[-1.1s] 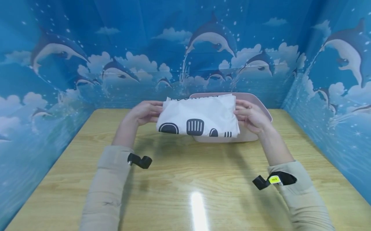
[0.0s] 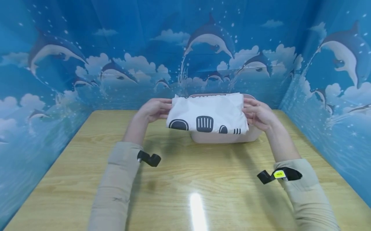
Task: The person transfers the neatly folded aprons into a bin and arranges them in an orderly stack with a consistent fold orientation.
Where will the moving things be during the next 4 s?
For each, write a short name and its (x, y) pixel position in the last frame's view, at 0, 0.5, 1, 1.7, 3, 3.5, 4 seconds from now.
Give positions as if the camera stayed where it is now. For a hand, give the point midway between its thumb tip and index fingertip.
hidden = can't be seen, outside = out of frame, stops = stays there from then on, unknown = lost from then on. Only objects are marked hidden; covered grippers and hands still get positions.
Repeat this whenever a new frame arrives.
folded white apron with black utensil print: (209, 114) (211, 112) (216, 113) (220, 114) (225, 113) (227, 111) (229, 110)
left hand: (173, 103) (176, 102) (182, 102) (187, 102) (192, 101) (193, 100) (196, 100)
right hand: (241, 103) (242, 101) (247, 102) (252, 103) (257, 103) (258, 101) (259, 98)

